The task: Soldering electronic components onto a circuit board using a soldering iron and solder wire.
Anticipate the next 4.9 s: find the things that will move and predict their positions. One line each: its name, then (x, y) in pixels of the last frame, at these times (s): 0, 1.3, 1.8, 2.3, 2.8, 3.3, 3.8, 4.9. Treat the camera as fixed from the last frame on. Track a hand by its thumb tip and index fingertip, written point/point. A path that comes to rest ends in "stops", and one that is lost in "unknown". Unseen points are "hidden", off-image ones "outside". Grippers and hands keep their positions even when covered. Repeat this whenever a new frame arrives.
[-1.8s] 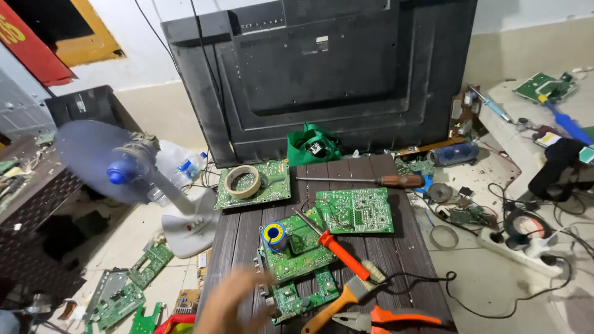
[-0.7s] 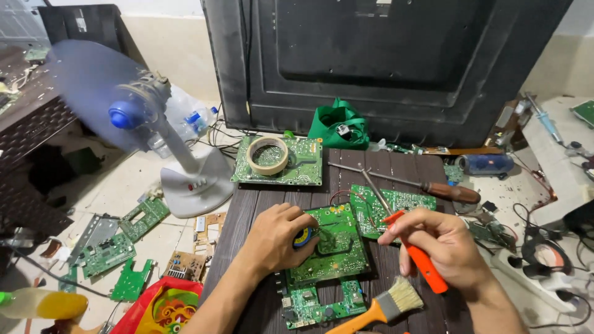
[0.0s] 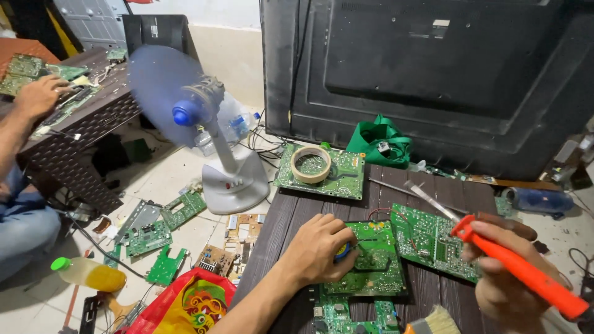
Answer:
orange-handled soldering iron: (481, 239) (469, 256) (466, 260) (465, 260) (464, 260) (466, 260) (458, 263) (443, 298)
left hand: (358, 253)/(350, 245) (360, 244)/(356, 244) (360, 245)/(355, 245) (360, 244)/(356, 244) (361, 244)/(354, 245) (362, 246)/(355, 247) (358, 243)/(351, 243) (356, 236)/(349, 238)
right hand: (525, 259)/(480, 228) (491, 260)/(459, 255) (472, 246)/(458, 261) (473, 247)/(458, 262) (468, 247)/(454, 260) (475, 247)/(459, 262) (463, 251)/(449, 266) (440, 298)/(433, 311)

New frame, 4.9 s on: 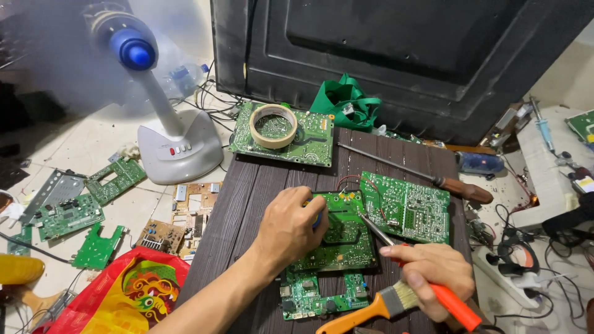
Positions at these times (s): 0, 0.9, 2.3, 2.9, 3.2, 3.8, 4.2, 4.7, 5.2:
orange-handled soldering iron: (418, 271) (448, 217) (436, 226) (432, 228) (434, 229) (442, 232) (441, 235) (436, 238) (433, 241)
left hand: (324, 207)/(316, 210) (326, 211)/(320, 212) (332, 224)/(327, 218) (328, 221)/(322, 218) (332, 219)/(324, 216) (338, 219)/(329, 216) stops
right hand: (414, 271)/(404, 282) (455, 203)/(443, 232) (445, 209)/(434, 237) (441, 212)/(430, 238) (445, 214)/(432, 239) (452, 218)/(436, 238) (449, 222)/(436, 245) (443, 225)/(435, 250) (437, 228)/(431, 255)

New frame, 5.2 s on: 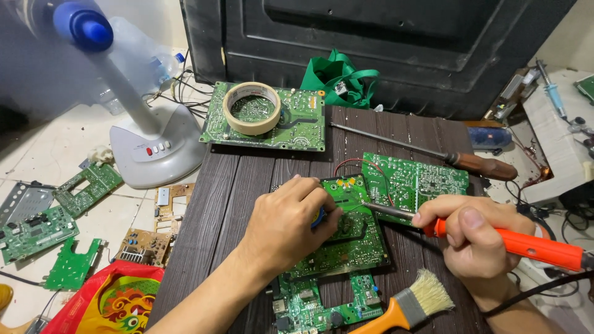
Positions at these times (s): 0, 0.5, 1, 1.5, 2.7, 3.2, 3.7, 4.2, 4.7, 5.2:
orange-handled soldering iron: (460, 232) (452, 235) (461, 229) (467, 226) (455, 221) (456, 222) (464, 224) (455, 229) (460, 215) (462, 218)
right hand: (465, 215)/(458, 250) (458, 218)/(452, 256) (467, 214)/(456, 245) (477, 208)/(458, 236) (455, 200)/(450, 240) (455, 201)/(448, 239) (475, 207)/(451, 237) (460, 210)/(443, 246) (465, 195)/(453, 228) (470, 200)/(451, 233)

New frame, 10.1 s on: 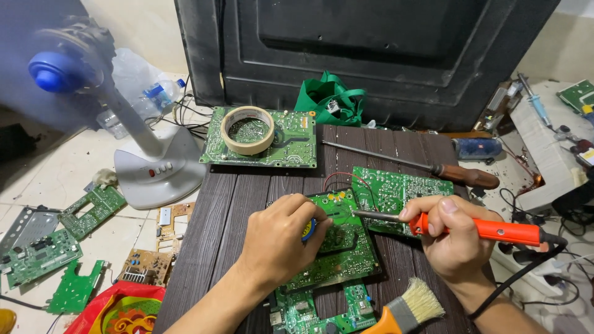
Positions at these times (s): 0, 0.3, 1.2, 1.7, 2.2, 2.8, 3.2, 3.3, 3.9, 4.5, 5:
blue solder wire spool: (307, 229) (308, 229) (309, 230) (308, 231) (306, 230) (306, 232) (312, 243) (313, 244) (309, 237) stops
left hand: (329, 220)/(316, 222) (328, 219)/(317, 221) (328, 220)/(315, 222) (328, 221)/(314, 224) (327, 222)/(314, 224) (327, 224)/(315, 224) (337, 234)/(327, 234) (337, 235)/(326, 236) (335, 231)/(322, 231) stops

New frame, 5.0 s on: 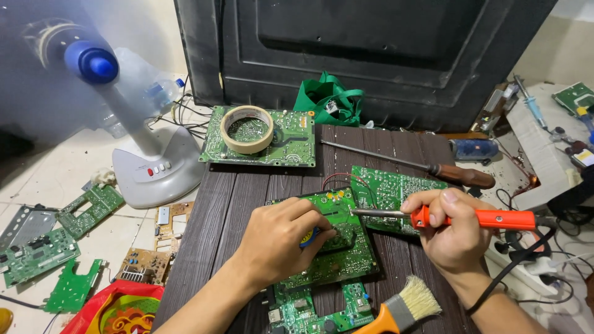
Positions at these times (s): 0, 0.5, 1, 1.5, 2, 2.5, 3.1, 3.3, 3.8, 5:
orange-handled soldering iron: (439, 217) (439, 219) (438, 223) (437, 223) (435, 225) (420, 243) (419, 250) (419, 250) (423, 249) (405, 229)
right hand: (448, 198)/(435, 227) (448, 203)/(430, 227) (448, 207)/(429, 231) (446, 206)/(428, 231) (443, 210)/(426, 237) (420, 228)/(415, 253) (423, 236)/(412, 256) (422, 238)/(413, 258) (423, 233)/(418, 259) (393, 211)/(394, 244)

